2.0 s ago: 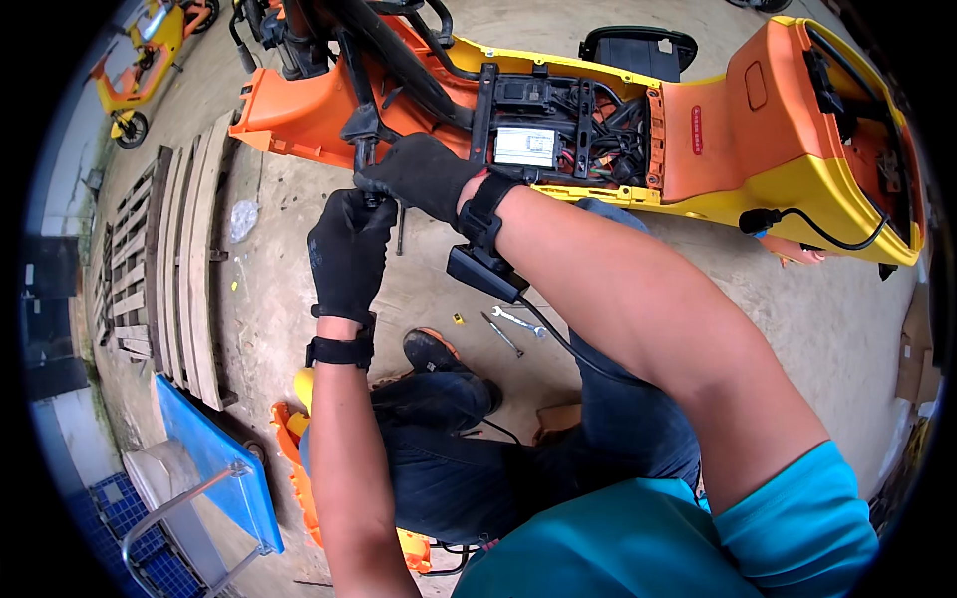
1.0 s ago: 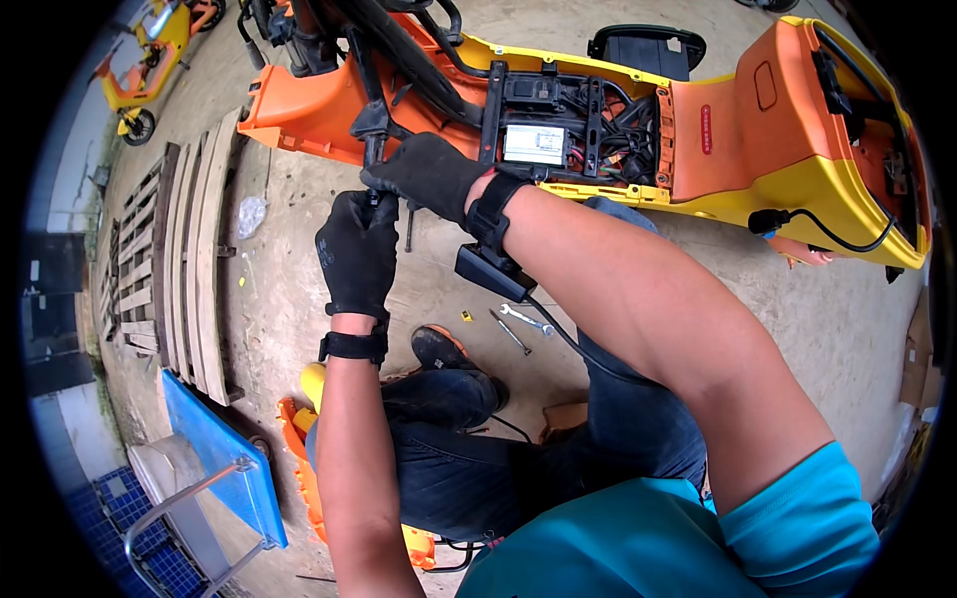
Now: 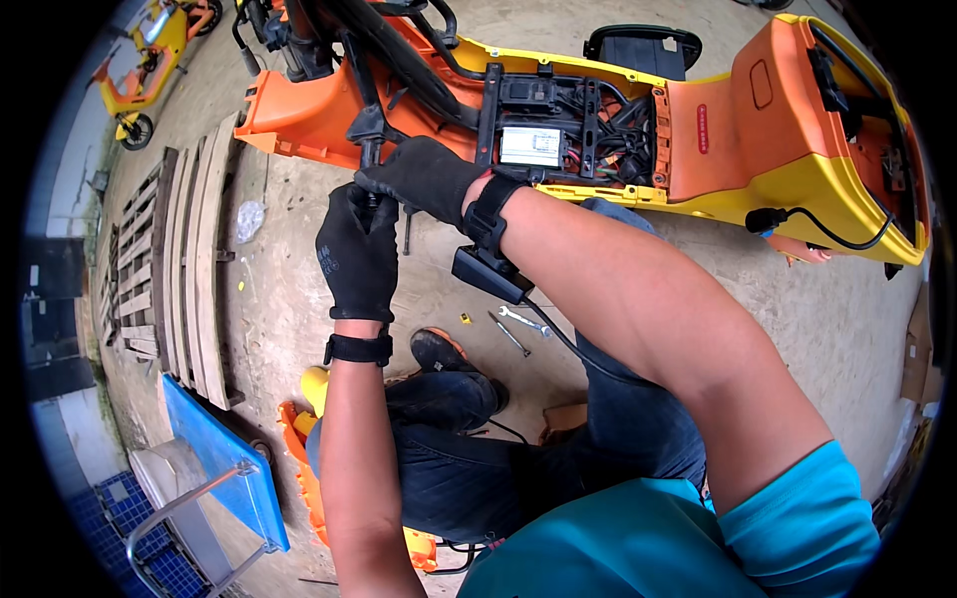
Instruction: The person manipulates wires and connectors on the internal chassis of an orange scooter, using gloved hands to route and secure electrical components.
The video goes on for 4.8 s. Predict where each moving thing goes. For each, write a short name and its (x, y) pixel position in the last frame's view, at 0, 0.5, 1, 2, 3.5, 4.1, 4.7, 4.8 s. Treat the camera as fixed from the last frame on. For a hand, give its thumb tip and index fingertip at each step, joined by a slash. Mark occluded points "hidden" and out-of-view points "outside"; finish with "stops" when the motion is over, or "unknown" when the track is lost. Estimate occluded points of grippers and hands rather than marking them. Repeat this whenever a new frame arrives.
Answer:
right hand: (384, 191)/(374, 184) (397, 187)/(373, 183) (392, 188)/(370, 182) (396, 185)/(372, 183) (383, 187)/(369, 180) (399, 183)/(376, 180) stops

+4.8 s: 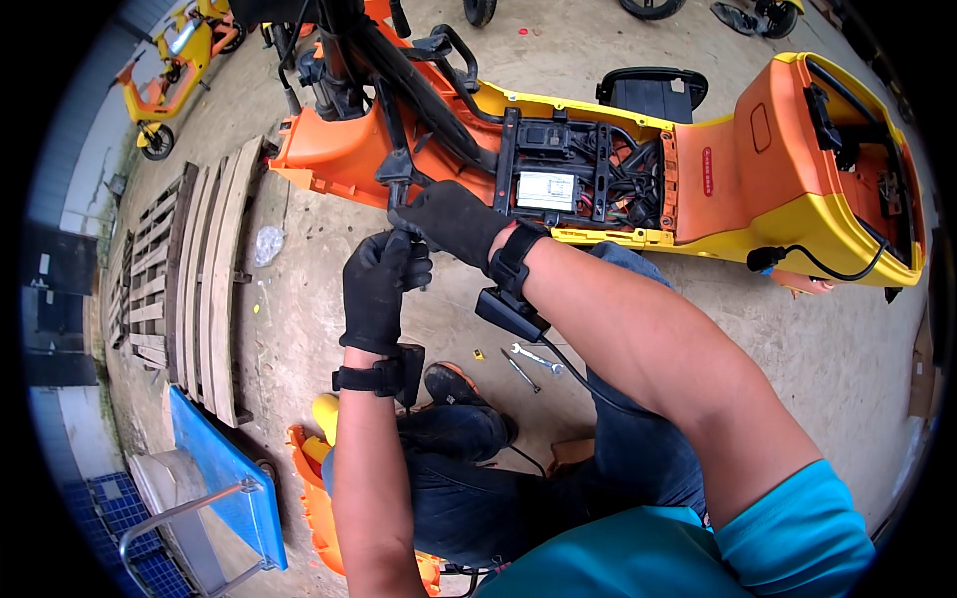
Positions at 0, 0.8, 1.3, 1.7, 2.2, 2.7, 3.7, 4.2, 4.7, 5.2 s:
left hand: (403, 236)/(411, 237) (398, 234)/(416, 232) (406, 232)/(417, 234) (399, 228)/(421, 231) (409, 224)/(420, 238) (414, 225)/(421, 240) (410, 216)/(429, 226) (412, 217)/(423, 230) (415, 217)/(420, 236) (423, 229)/(428, 246)
right hand: (423, 220)/(398, 217) (429, 218)/(408, 216) (395, 221)/(419, 226) (417, 224)/(406, 218) (400, 220)/(416, 226) (400, 212)/(413, 231) (445, 215)/(411, 203) (409, 206)/(418, 211) (418, 211)/(406, 200) (430, 228)/(406, 219)

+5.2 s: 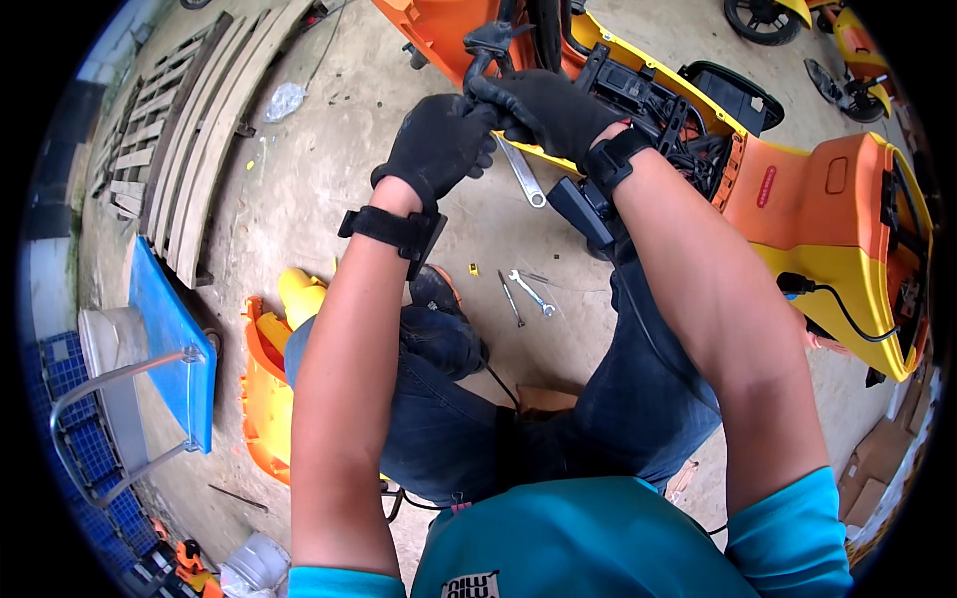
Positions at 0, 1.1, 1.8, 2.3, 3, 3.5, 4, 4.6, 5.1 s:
black sleeved scooter cable: (476, 73) (474, 123) (488, 154) hidden hidden hidden hidden (453, 160) (431, 119)
left hand: (495, 109)/(488, 130) (101, 262)/(116, 246) (419, 338)/(403, 331) (399, 325)/(398, 328) (398, 315)/(396, 317) (410, 325)/(398, 312) (404, 317)/(405, 316) (355, 309)/(351, 305) (294, 245)/(301, 215)
right hand: (496, 113)/(471, 96) (524, 109)/(503, 104) (545, 158)/(527, 141) (517, 184)/(515, 172) (519, 189)/(512, 176) (518, 192)/(507, 178) (516, 193)/(502, 176) (483, 215)/(473, 192) (454, 157)/(445, 161)

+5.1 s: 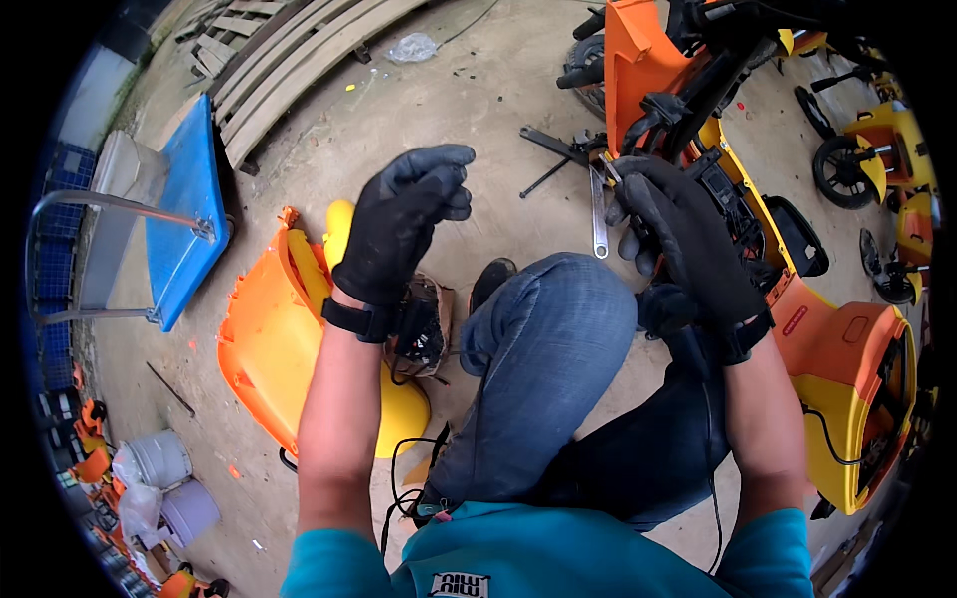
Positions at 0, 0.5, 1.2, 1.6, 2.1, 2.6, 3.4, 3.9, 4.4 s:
black sleeved scooter cable: (630, 145) (640, 140) (645, 131) (642, 136) (640, 136) (647, 131) (649, 126) (643, 128) (641, 128)
left hand: (447, 170)/(460, 149) (678, 1)/(688, 7) (614, 129)/(629, 128) (614, 131)/(627, 131) (609, 142)/(623, 136) (618, 128)/(629, 124) (625, 131)/(633, 120) (625, 144)/(630, 121) (633, 151)/(631, 115)
right hand: (638, 184)/(616, 182) (671, 192)/(664, 166) (670, 174)/(657, 169) (664, 180)/(652, 177) (653, 185)/(641, 189) (637, 192)/(626, 191) (613, 179)/(616, 189) (600, 181)/(609, 186) (603, 166)/(598, 174)

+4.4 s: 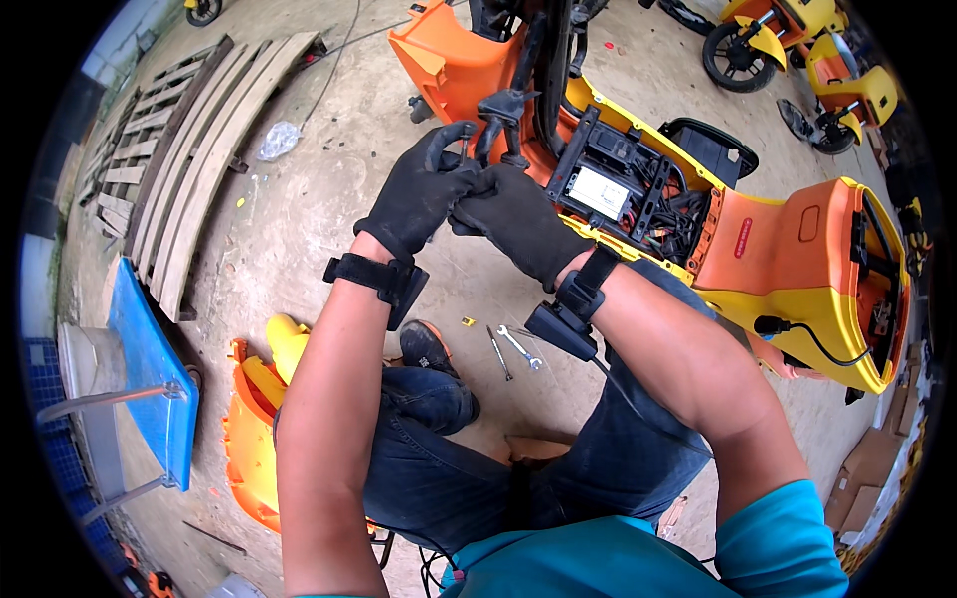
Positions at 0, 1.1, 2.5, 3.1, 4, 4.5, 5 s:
left hand: (484, 175)/(472, 134) (481, 156)/(482, 125) (473, 149)/(458, 117) (465, 150)/(454, 102) (454, 173)/(459, 180) (460, 174)/(455, 177) (464, 171)/(448, 167)
right hand: (462, 204)/(462, 213) (496, 162)/(498, 176) (482, 164)/(464, 139) (474, 161)/(449, 143) (464, 156)/(465, 161) (481, 172)/(461, 155) (492, 167)/(450, 145)

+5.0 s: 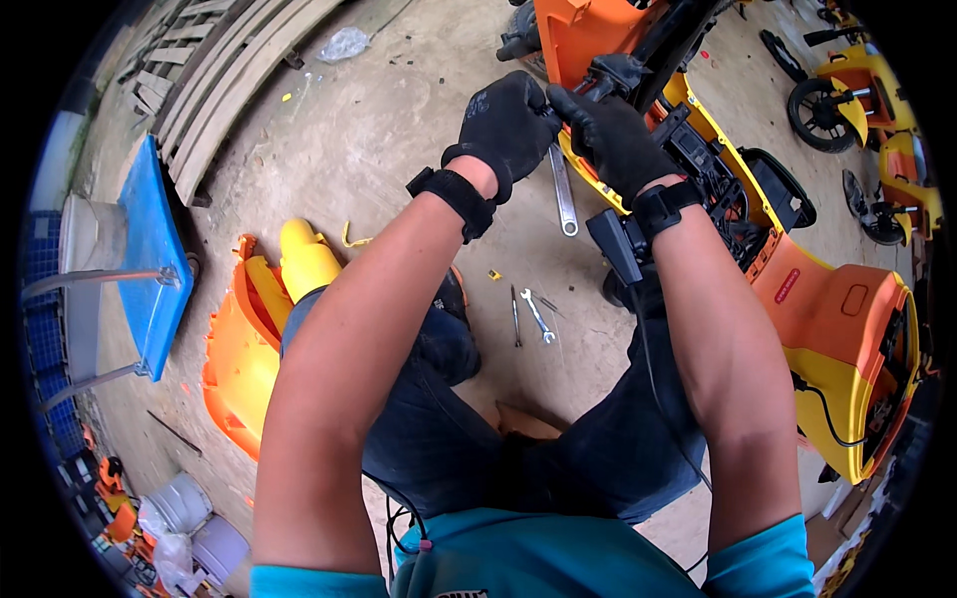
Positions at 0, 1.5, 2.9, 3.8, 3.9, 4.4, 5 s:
left hand: (553, 120)/(538, 110) (549, 101)/(543, 107) (535, 105)/(528, 105) (544, 115)/(533, 117) stops
right hand: (580, 127)/(546, 89) (568, 121)/(565, 90) (566, 86)/(569, 86) (577, 82)/(573, 90) (578, 81)/(574, 89) (556, 113)/(577, 118) (566, 104)/(574, 117)

